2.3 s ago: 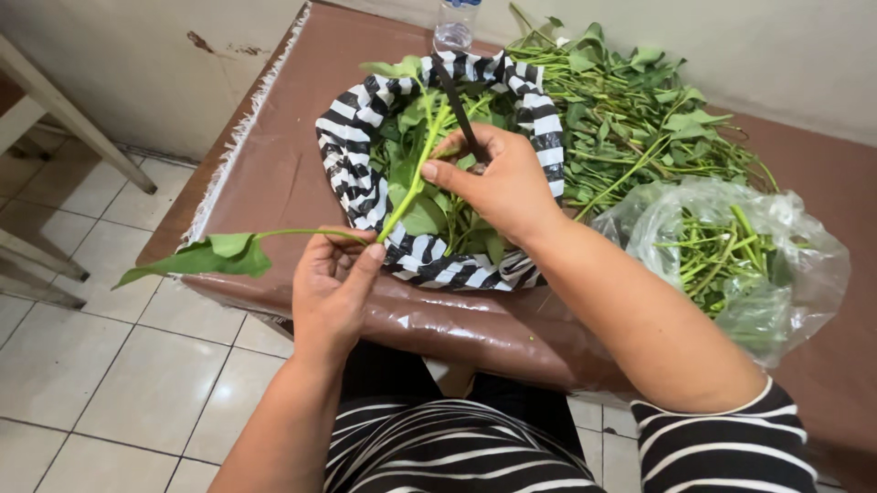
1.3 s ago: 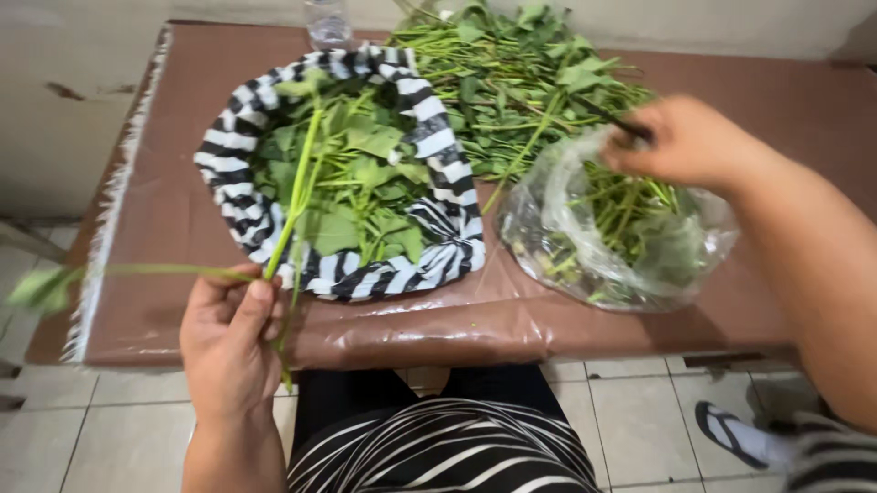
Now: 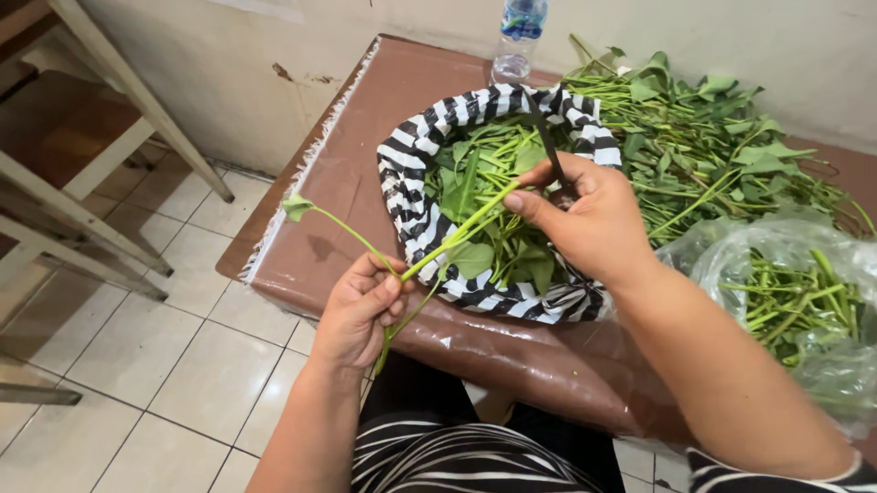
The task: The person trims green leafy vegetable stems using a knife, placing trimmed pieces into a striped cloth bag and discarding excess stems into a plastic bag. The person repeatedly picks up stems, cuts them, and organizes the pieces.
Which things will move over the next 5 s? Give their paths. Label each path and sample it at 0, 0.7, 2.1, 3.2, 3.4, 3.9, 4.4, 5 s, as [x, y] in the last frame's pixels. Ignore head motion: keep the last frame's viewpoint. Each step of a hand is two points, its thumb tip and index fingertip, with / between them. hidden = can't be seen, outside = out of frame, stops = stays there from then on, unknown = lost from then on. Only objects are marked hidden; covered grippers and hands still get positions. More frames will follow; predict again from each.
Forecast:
small black-bladed knife: [554, 157] [844, 264] [587, 230] [564, 249] [569, 245] [702, 265] [837, 284] [556, 250]
leafy green vegetable stem: [432, 255] [437, 232] [471, 222] [464, 252] [469, 270] [470, 313] [456, 235] [463, 215]
left hand: [393, 280]/[396, 267] [407, 261]/[408, 245] [484, 228]/[462, 207] [523, 255]/[508, 236] [537, 275]/[522, 260] [562, 329]/[557, 314] [512, 255]/[503, 219] [495, 287]/[494, 284]
right hand: [510, 200]/[519, 188] [784, 283]/[802, 253] [601, 253]/[589, 220] [577, 274]/[569, 241] [583, 272]/[571, 251] [679, 265]/[683, 259] [876, 258]/[821, 252] [588, 238]/[536, 202]

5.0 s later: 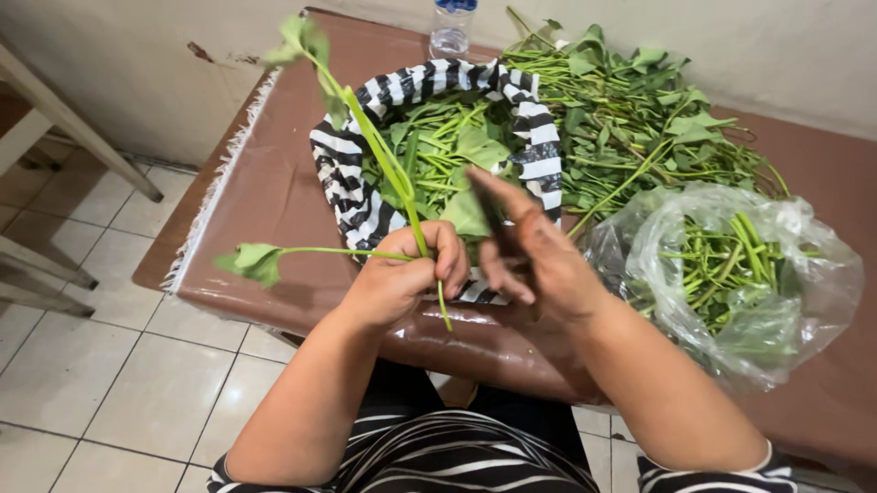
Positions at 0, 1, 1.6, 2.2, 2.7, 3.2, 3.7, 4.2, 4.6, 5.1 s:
small black-bladed knife: [502, 233] [456, 117] [474, 168] [472, 204] [460, 223] [458, 222] [457, 220] [453, 222] [452, 237] [438, 232]
leafy green vegetable stem: [407, 203] [376, 130] [405, 101] [378, 149] [380, 155] [381, 158] [382, 160] [383, 161] [381, 168] [386, 174]
left hand: [444, 274]/[442, 271] [448, 170]/[419, 154] [408, 109]/[437, 99] [390, 156]/[393, 119] [394, 163]/[402, 130] [397, 168]/[404, 134] [399, 170]/[399, 135] [403, 174]/[403, 138] [393, 177]/[406, 154] [399, 183]/[414, 161]
right hand: [531, 219]/[480, 186] [470, 125]/[481, 112] [459, 188]/[450, 180] [491, 215]/[455, 187] [477, 232]/[445, 195] [476, 235]/[446, 197] [473, 235]/[448, 202] [466, 231]/[449, 206] [461, 248]/[435, 211] [457, 245]/[437, 218]

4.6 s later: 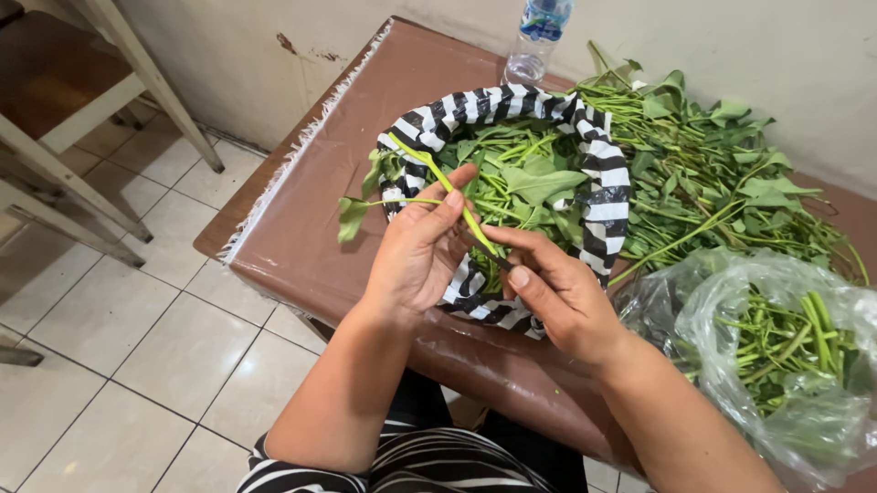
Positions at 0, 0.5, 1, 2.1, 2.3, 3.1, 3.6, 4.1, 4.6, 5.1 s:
small black-bladed knife: [504, 263] [491, 256] [496, 252] [488, 246] [484, 242] [488, 248] stops
leafy green vegetable stem: [445, 183] [449, 190] [453, 200] [464, 212] [466, 212] [471, 219] [473, 223] [475, 227] [488, 236] [486, 237]
left hand: [455, 194]/[470, 173] [461, 201]/[477, 181] [442, 193]/[453, 175] [457, 211]/[461, 198] [459, 210]/[463, 199] [451, 206]/[454, 208] [451, 211]/[455, 211] [445, 209]/[449, 212] [458, 217]/[460, 219] [451, 216]/[452, 214]

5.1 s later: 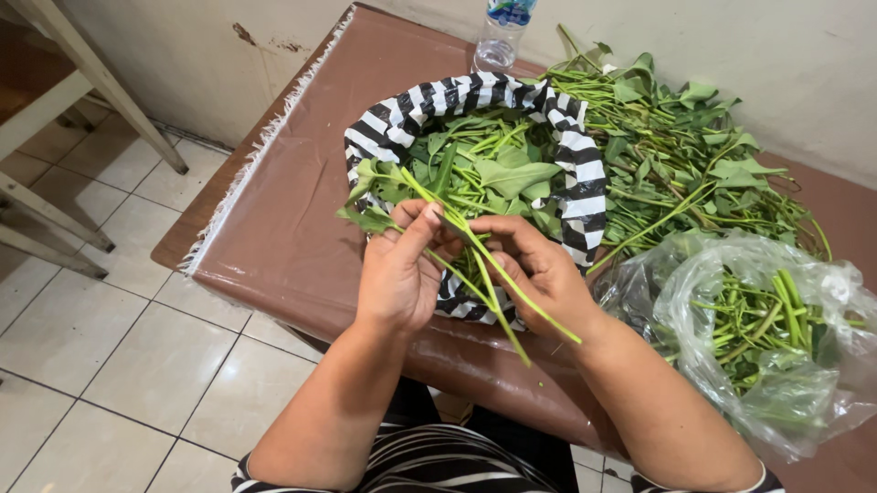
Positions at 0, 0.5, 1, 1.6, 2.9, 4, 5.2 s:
small black-bladed knife: [469, 242] [467, 243] [468, 242] [486, 223] [503, 182] [510, 170] [531, 210]
leafy green vegetable stem: [463, 233] [463, 233] [460, 231] [493, 218] [497, 229] [496, 245] [470, 251]
left hand: [426, 213]/[427, 211] [430, 216]/[431, 211] [424, 203]/[427, 202] [457, 198]/[465, 195] [487, 261]/[505, 230] [486, 287]/[494, 248] [454, 279]/[474, 246]
right hand: [491, 257]/[473, 227] [488, 260]/[473, 232] [485, 260]/[467, 230] [500, 244]/[496, 214] [512, 215]/[528, 162] [518, 207]/[528, 153] [562, 196]/[512, 175]

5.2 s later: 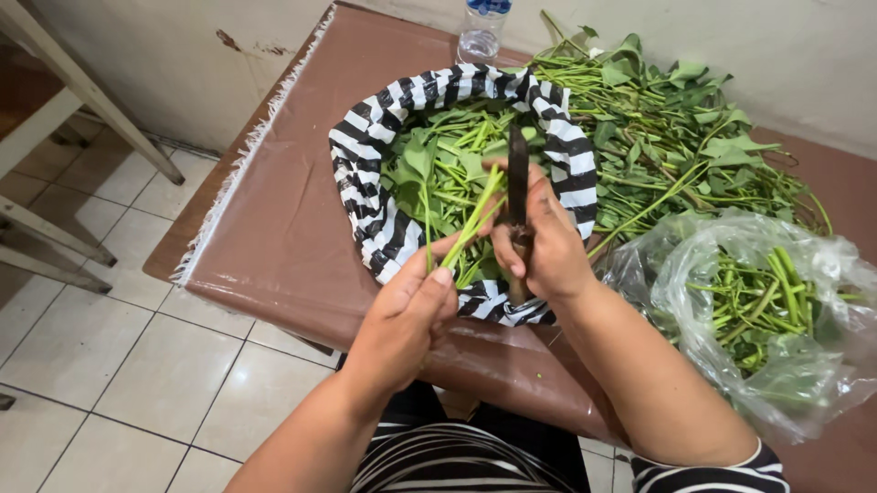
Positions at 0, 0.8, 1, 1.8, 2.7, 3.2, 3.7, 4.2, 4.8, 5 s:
small black-bladed knife: [518, 199] [535, 171] [516, 184] [483, 187] [503, 193] [515, 196] [505, 196] [519, 193] [549, 179] [535, 189]
leafy green vegetable stem: [459, 244] [465, 256] [445, 234] [465, 240] [481, 215] [490, 201] [488, 193] [500, 204] [516, 218] [513, 230]
left hand: [444, 273]/[464, 239] [447, 284]/[468, 258] [435, 264]/[453, 237] [465, 260]/[478, 238] [440, 260]/[439, 242] [480, 216]/[461, 177] [492, 213]/[464, 148] [503, 211]/[485, 181] [489, 253]/[481, 240] [495, 267]/[489, 255]
right hand: [548, 182]/[498, 165] [545, 166]/[538, 177] [529, 187]/[507, 175] [502, 191]/[500, 197] [493, 212]/[490, 201] [521, 203]/[515, 181] [516, 208]/[499, 186] [530, 199]/[526, 199] [541, 192]/[537, 223] [533, 195]/[528, 220]

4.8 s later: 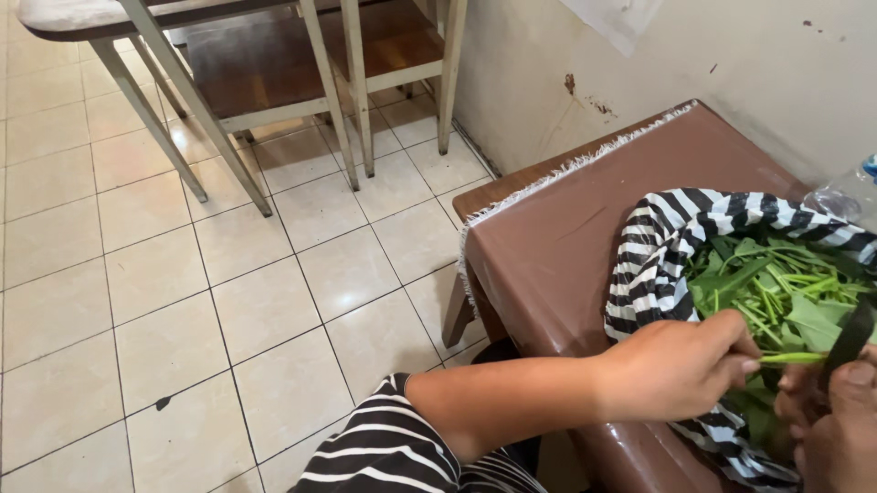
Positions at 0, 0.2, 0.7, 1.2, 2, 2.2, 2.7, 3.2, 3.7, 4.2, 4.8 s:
small black-bladed knife: [847, 349] [830, 348] [837, 336] [788, 333] [750, 335] [756, 317] [840, 354] [844, 341] [849, 326] [855, 311] [788, 222]
leafy green vegetable stem: [788, 359] [782, 368] [797, 403] [772, 338] hidden hidden hidden hidden hidden hidden hidden
black-and-white striped bag: [754, 318] [754, 318] [754, 318] [754, 318] [754, 318] [754, 318] [754, 318] [754, 318] [728, 319] [784, 312] [796, 330]
left hand: [750, 370]/[744, 354] [746, 386]/[741, 372] [747, 422]/[752, 403] [757, 350]/[742, 326] [727, 343]/[725, 350] [745, 370]/[745, 367] [784, 285]/[788, 279] [741, 299]/[763, 276] [696, 299]/[701, 257] [666, 266]/[700, 200] [680, 251]/[708, 176]
right hand: [831, 355]/[792, 378] [832, 352]/[790, 370] [830, 344]/[793, 355] [804, 347]/[789, 323] [770, 345]/[765, 344] [776, 333]/[773, 337] [837, 355]/[813, 363] [792, 331]/[760, 335] [788, 334]/[755, 347] outside/[836, 301] [819, 189]/[767, 222]

